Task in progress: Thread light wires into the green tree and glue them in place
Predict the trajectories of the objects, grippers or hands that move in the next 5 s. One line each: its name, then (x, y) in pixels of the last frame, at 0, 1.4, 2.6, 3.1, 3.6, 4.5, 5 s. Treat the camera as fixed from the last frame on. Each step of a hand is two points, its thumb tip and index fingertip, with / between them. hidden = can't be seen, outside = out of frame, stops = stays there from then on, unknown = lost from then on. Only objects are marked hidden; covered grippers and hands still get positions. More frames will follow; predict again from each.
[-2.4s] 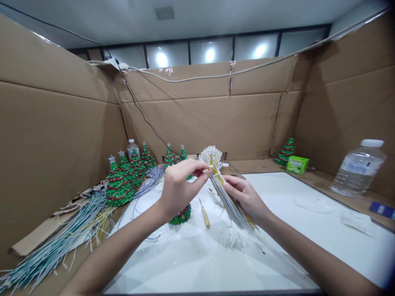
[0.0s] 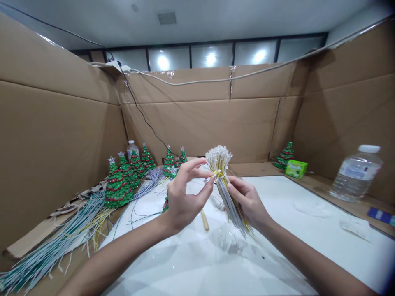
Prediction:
large bundle of yellow and white light wires: (225, 189) (221, 192) hidden hidden hidden (322, 206) (312, 189)
small bunch of yellow and white light wires: hidden hidden hidden (242, 158) (243, 171) (222, 145) (188, 141)
left hand: (212, 181)/(205, 160) (216, 182)/(212, 161) (243, 142)/(242, 141) (236, 156)/(236, 151) (234, 168)/(233, 165) (195, 123)/(191, 117) (174, 113)/(163, 111)
right hand: (225, 184)/(218, 178) (221, 187)/(213, 182) (246, 152)/(237, 165) (247, 158)/(243, 167) (243, 163)/(244, 167) (250, 171)/(251, 179) (263, 172)/(268, 175)

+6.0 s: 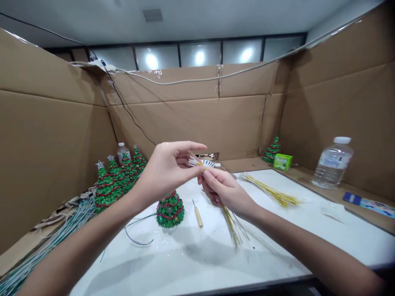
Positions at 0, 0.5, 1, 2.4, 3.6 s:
left hand: (207, 170)/(209, 150) (217, 179)/(218, 172) (216, 178)/(219, 178) (214, 172)/(216, 176) (211, 173)/(214, 177)
right hand: (203, 170)/(202, 184) (218, 180)/(219, 194) (218, 178)/(219, 191) (217, 172)/(217, 185) (219, 171)/(217, 185)

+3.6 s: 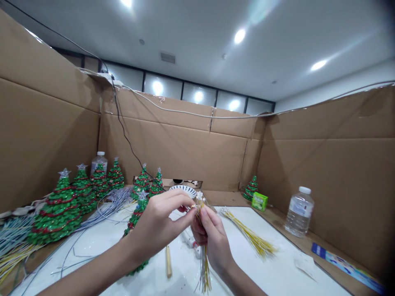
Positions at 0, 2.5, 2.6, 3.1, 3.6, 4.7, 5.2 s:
right hand: (201, 206)/(197, 222) (201, 206)/(195, 222) (201, 206)/(195, 222) (197, 210)/(194, 227) (198, 208)/(194, 225) (194, 212)/(192, 228) (191, 216)/(188, 230)

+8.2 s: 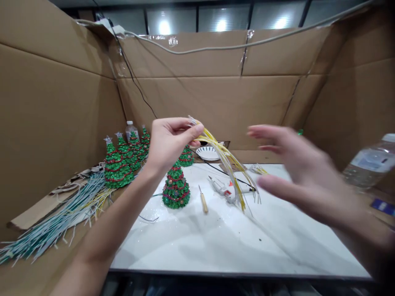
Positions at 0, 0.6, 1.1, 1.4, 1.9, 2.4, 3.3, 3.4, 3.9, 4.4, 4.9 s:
single yellow and white light wire: hidden hidden hidden hidden hidden hidden hidden (290, 147) (211, 126) (200, 138) (208, 146)
left hand: (205, 126)/(204, 128) (199, 142)/(197, 134) (170, 141)/(171, 140) (172, 144)/(170, 145) (171, 147)/(170, 149) (174, 148)/(173, 151) (171, 147)/(170, 149) (172, 145)/(172, 145) (185, 158)/(189, 152) (185, 165)/(180, 177) (177, 166)/(177, 166)
right hand: (238, 173)/(235, 136) (261, 171)/(261, 177) (270, 182)/(268, 185) (270, 179)/(269, 179) (273, 177)/(271, 178) (277, 176)/(269, 174) unknown

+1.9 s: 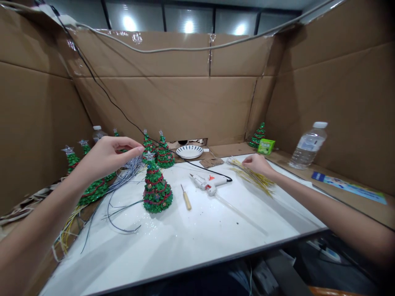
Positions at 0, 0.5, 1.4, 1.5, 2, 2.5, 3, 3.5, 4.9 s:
single yellow and white light wire: hidden hidden hidden (252, 139) (177, 126) (170, 138) (180, 146) (182, 158) (180, 156)
left hand: (143, 150)/(144, 152) (146, 152)/(146, 154) (143, 151)/(143, 152) (143, 148)/(144, 148) (157, 160)/(162, 154) (159, 167)/(156, 180) (151, 169)/(152, 169) (150, 154)/(151, 155) (152, 168)/(153, 167)

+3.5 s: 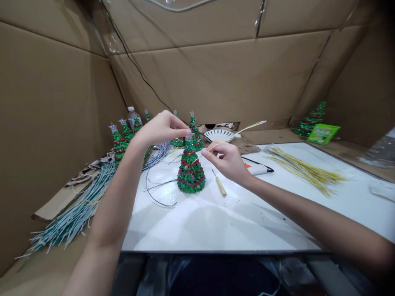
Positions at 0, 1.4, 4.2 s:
single yellow and white light wire: (228, 139) (225, 137) (144, 103)
green miniature Christmas tree with star: (191, 170) (190, 170) (174, 129)
left hand: (192, 134)/(190, 135) (193, 149)/(190, 149) (155, 107)/(154, 108)
right hand: (203, 151)/(205, 160) (194, 159)/(198, 165) (184, 77)/(190, 92)

